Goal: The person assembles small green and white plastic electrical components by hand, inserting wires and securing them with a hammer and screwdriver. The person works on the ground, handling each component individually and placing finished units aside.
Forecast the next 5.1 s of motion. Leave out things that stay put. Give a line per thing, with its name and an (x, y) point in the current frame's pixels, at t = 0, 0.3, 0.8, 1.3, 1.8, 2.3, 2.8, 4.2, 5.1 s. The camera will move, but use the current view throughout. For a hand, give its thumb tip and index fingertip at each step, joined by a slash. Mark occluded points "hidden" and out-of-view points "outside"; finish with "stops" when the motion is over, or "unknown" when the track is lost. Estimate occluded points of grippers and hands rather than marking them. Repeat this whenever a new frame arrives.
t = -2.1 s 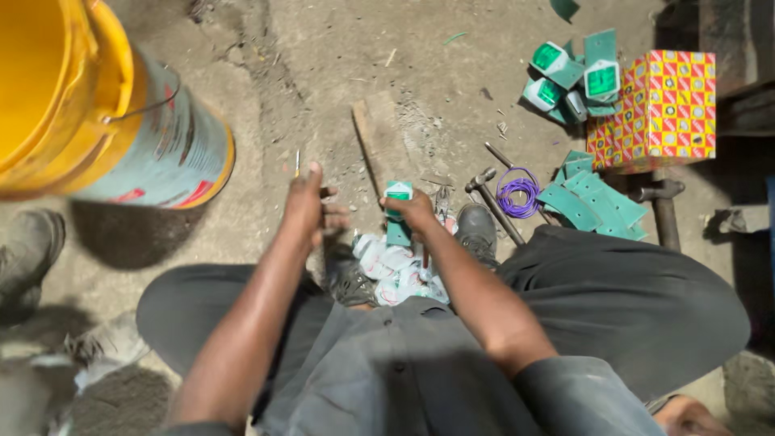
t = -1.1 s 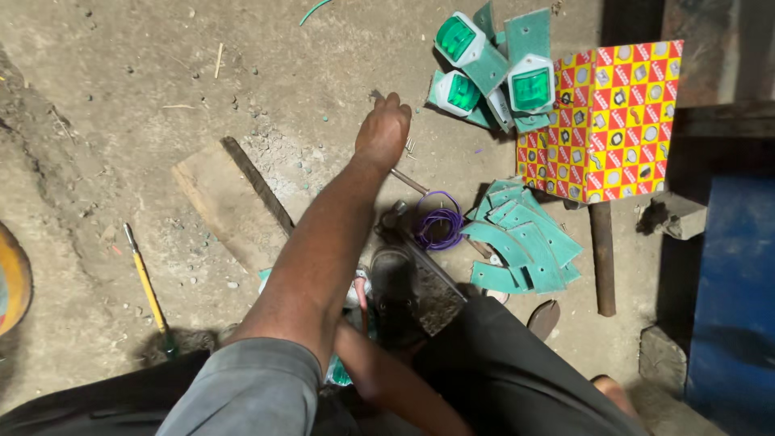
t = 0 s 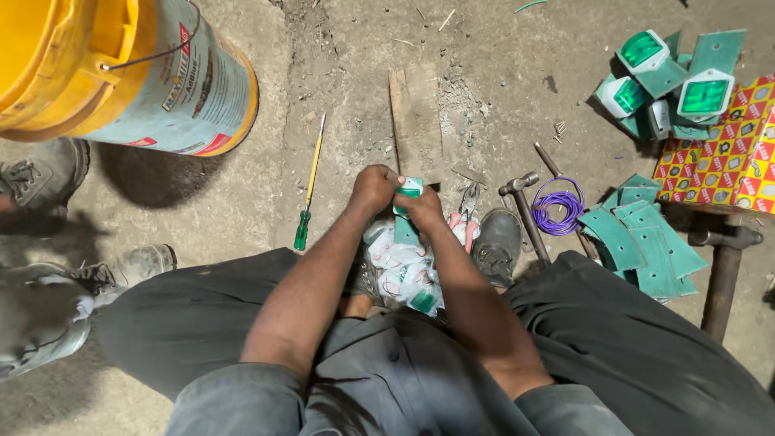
green and white lamp on green plate: (408, 200) (412, 203) (408, 204) (409, 198) (410, 199) (402, 200) (407, 207) (386, 180) (386, 180)
yellow screwdriver with green handle: (310, 188) (310, 188) (310, 188) (319, 190) (311, 180) (341, 172) (348, 176) stops
small ball-peen hammer: (526, 212) (526, 212) (526, 212) (526, 212) (526, 212) (526, 212) (526, 212) (493, 176) (408, 162)
left hand: (403, 183)/(396, 187) (415, 185)/(402, 184) (384, 174)/(381, 169) (313, 225)/(296, 221) (307, 208)/(294, 204) (357, 208)/(342, 192) (409, 200)/(407, 184) (391, 178)/(391, 166) (392, 178)/(391, 169)
right hand: (395, 201)/(396, 196) (396, 198)/(399, 191) (394, 200)/(402, 197) (398, 197)/(399, 198) (396, 193)/(399, 196) (387, 190)/(393, 192) (400, 179)/(394, 193) (490, 169)/(505, 149) (404, 163)/(399, 156)

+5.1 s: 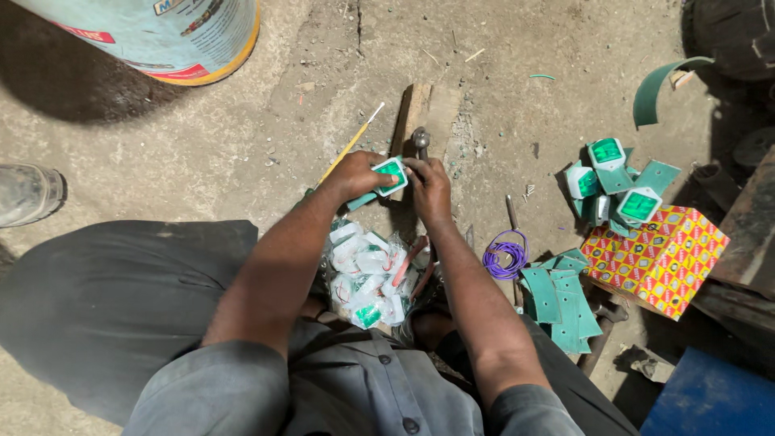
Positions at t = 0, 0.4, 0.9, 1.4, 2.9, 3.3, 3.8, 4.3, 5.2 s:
green and white lamp on green plate: (384, 179) (389, 176) (386, 176) (385, 175) (387, 174) (387, 174) (382, 170) (388, 174) (424, 209)
small ball-peen hammer: (424, 176) (449, 189) (425, 195) (431, 192) (441, 187) (443, 184) (423, 184) (446, 191) (492, 246)
left hand: (395, 183)/(390, 168) (394, 182)/(386, 169) (396, 178)/(388, 167) (393, 176)/(384, 165) (394, 176)/(387, 169) (395, 172)/(386, 165) (393, 172)/(387, 165) (396, 174)/(384, 162) (409, 218)/(413, 188)
right hand: (408, 170)/(406, 161) (442, 186)/(454, 170) (428, 179)/(433, 168) (427, 186)/(440, 169) (432, 185)/(439, 166) (435, 185)/(443, 162) (427, 176)/(426, 166) (443, 182)/(450, 161) (444, 223)/(456, 199)

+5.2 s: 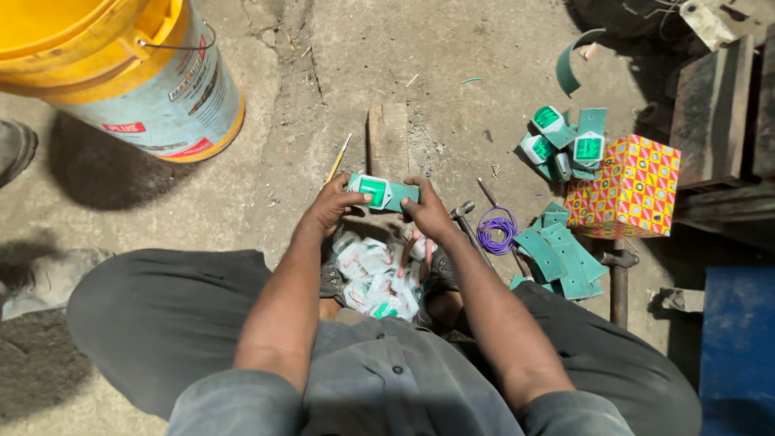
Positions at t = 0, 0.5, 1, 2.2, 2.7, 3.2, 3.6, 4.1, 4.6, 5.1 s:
green and white lamp on green plate: (383, 194) (390, 172) (390, 176) (371, 190) stops
small ball-peen hammer: (472, 234) (472, 234) (472, 234) (472, 234) (472, 234) (472, 234) (472, 234) (467, 238) (467, 210) (409, 165)
left hand: (369, 197)/(369, 180) (370, 184)/(378, 164) (372, 184)/(381, 176) (362, 199)/(360, 187) stops
right hand: (403, 201)/(408, 183) (384, 202)/(382, 188) (392, 204)/(388, 203) (488, 180)/(496, 179) (414, 176)/(414, 170) (379, 185)/(378, 179) (379, 190)/(373, 180) (464, 234)/(467, 230) (464, 197)/(461, 206) (409, 175)/(408, 169)

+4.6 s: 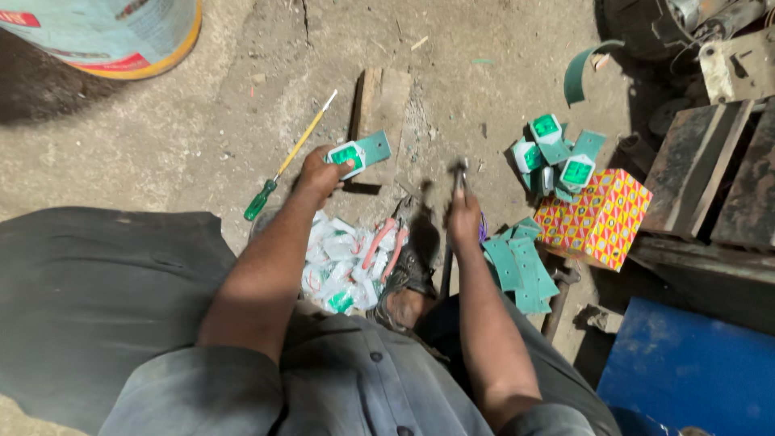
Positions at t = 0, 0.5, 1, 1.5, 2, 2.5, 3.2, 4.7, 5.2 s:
green and white lamp on green plate: (357, 155) (356, 154) (356, 152) (355, 153) (395, 156) (370, 183) (349, 175) (340, 175) (338, 170)
yellow screwdriver with green handle: (289, 159) (289, 159) (289, 159) (289, 159) (289, 159) (289, 149) (303, 256) (275, 225) (285, 214)
small ball-peen hammer: (458, 203) (415, 151) (451, 153) (436, 206) (445, 231) stops
left hand: (351, 163)/(340, 148) (350, 163)/(340, 149) (351, 164)/(341, 148) (352, 163)/(342, 149) (381, 182)/(381, 165) (271, 191)/(255, 182) (290, 314)/(279, 281) (251, 252)/(244, 249) (252, 260)/(277, 235)
right hand: (459, 190)/(452, 198) (414, 164)/(411, 152) (432, 166)/(430, 151) (434, 199)/(440, 191) (375, 163)/(378, 162) (356, 203)/(372, 189) (336, 196)/(346, 187) (325, 191)/(345, 186) (323, 192)/(340, 186)

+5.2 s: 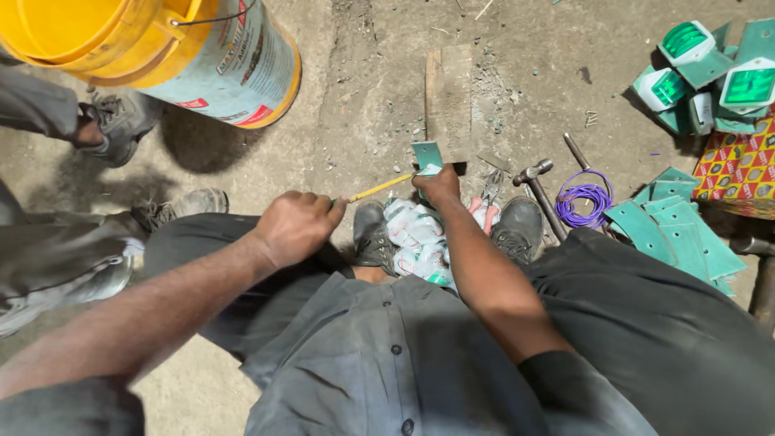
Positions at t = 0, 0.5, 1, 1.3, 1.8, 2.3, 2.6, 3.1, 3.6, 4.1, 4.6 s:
yellow screwdriver with green handle: (360, 196) (357, 205) (364, 227) (365, 217) (361, 215) (360, 202) (363, 215) (367, 200) (366, 222) (377, 214) (372, 217)
left hand: (329, 226)/(339, 205) (330, 242)/(338, 227) (343, 232)/(348, 237) (332, 224)/(330, 211) (340, 237)/(335, 219) (328, 238)/(341, 215) (344, 238)/(342, 219) (333, 239)/(348, 221) (337, 236)/(352, 238) (342, 219)/(338, 204) (354, 235)/(355, 215)

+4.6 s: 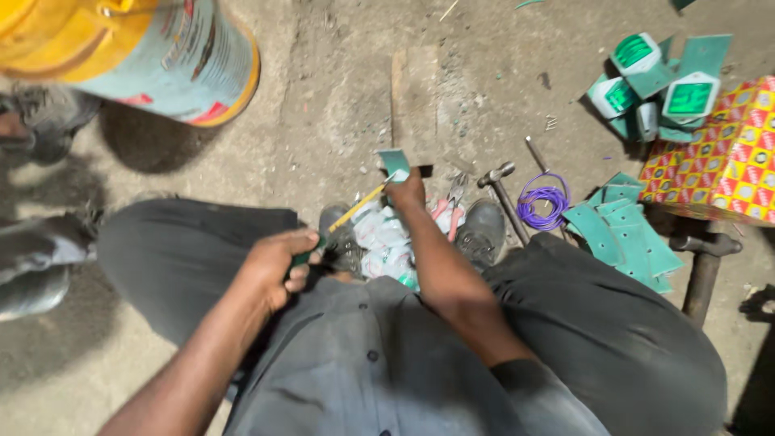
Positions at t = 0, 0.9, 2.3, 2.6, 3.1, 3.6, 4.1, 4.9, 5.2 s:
green and white lamp on green plate: (395, 167) (400, 161) (404, 168) (402, 171) (407, 170) (399, 157) (402, 167) (402, 168) (413, 161)
yellow screwdriver with green handle: (340, 222) (336, 202) (340, 217) (341, 211) (346, 218) (332, 206) (337, 208) (348, 224) (360, 217)
left hand: (320, 238)/(321, 218) (301, 256)/(320, 224) (320, 251)/(321, 234) (317, 251)/(318, 237) (310, 261)/(325, 237) (325, 256)/(322, 238) (318, 251)/(321, 231) (329, 246)/(324, 226) (341, 228)/(330, 209)
right hand: (389, 185)/(407, 169) (388, 186)/(408, 173) (392, 191)/(410, 177) (392, 192)/(411, 180) (393, 188)/(412, 174) (392, 184)/(411, 171) (390, 189)/(410, 173) (393, 185)/(412, 169) (397, 170)/(418, 162)

